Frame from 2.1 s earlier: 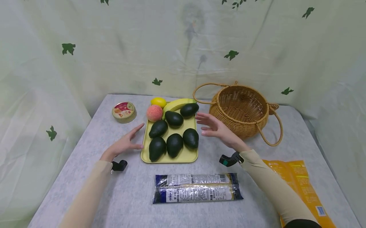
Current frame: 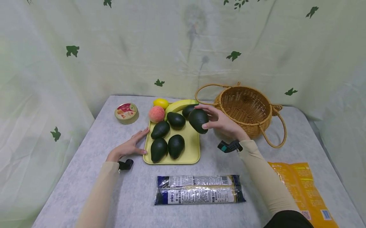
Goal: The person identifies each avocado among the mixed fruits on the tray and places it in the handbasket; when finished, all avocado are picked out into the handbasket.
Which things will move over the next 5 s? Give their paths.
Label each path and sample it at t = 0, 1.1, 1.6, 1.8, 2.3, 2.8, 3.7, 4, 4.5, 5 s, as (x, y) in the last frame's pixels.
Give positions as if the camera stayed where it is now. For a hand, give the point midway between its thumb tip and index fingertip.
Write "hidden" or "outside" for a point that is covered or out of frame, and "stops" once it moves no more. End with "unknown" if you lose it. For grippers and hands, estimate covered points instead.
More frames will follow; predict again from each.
dark green avocado: (199, 121) (239, 103) (235, 112) (233, 111) (228, 108) stops
right hand: (193, 117) (230, 100) (227, 108) (228, 107) (229, 98) (207, 109) (171, 139) (166, 144) (164, 146) (170, 142)

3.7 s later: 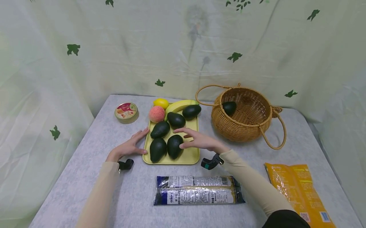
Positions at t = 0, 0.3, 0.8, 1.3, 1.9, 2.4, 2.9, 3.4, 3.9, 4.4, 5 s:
dark green avocado: (175, 146) (175, 147) (175, 147) (181, 144) (199, 126) (228, 109) (256, 104) (255, 106) (246, 119) stops
right hand: (172, 139) (166, 144) (164, 146) (170, 142) (191, 124) (220, 105) (248, 99) (246, 102) (240, 103) (237, 101) (207, 116)

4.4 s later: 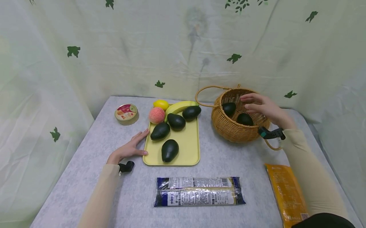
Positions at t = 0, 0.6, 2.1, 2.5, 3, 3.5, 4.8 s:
dark green avocado: (170, 150) (170, 150) (169, 153) (173, 151) (202, 130) (233, 109) (252, 104)
right hand: (237, 102) (207, 117) (158, 149) (162, 147) (194, 125) (228, 103) (243, 98)

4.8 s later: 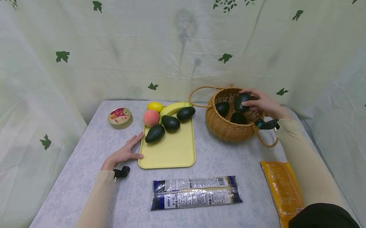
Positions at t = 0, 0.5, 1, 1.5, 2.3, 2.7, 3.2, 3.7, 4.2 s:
dark green avocado: (244, 103) (235, 107) (240, 111) stops
dark green avocado: (155, 134) (155, 134) (155, 134) (155, 134) (155, 134) (155, 134) (156, 134) (161, 135) (179, 124)
right hand: (236, 97) (233, 98) (232, 95) (206, 101) (164, 125) (154, 129) (146, 130) (150, 134) (172, 121)

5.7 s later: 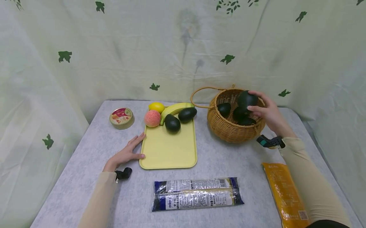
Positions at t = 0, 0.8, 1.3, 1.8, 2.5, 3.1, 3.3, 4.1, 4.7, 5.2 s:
dark green avocado: (248, 102) (238, 110) hidden hidden hidden hidden hidden hidden hidden hidden
dark green avocado: (173, 124) (173, 124) (173, 124) (173, 124) (173, 124) (172, 124) (172, 124) (177, 119) (209, 100) (240, 99)
right hand: (242, 99) (229, 106) (227, 106) (215, 99) (174, 115) (166, 119) (163, 122) (167, 119) (203, 97) (234, 95)

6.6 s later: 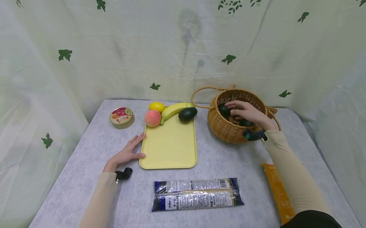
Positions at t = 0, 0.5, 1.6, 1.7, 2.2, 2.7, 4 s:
dark green avocado: (188, 114) (188, 114) (186, 115) (186, 115) (184, 117) (186, 112) (233, 111)
right hand: (223, 107) (206, 100) (177, 113) (177, 113) (175, 116) (178, 110) (231, 106)

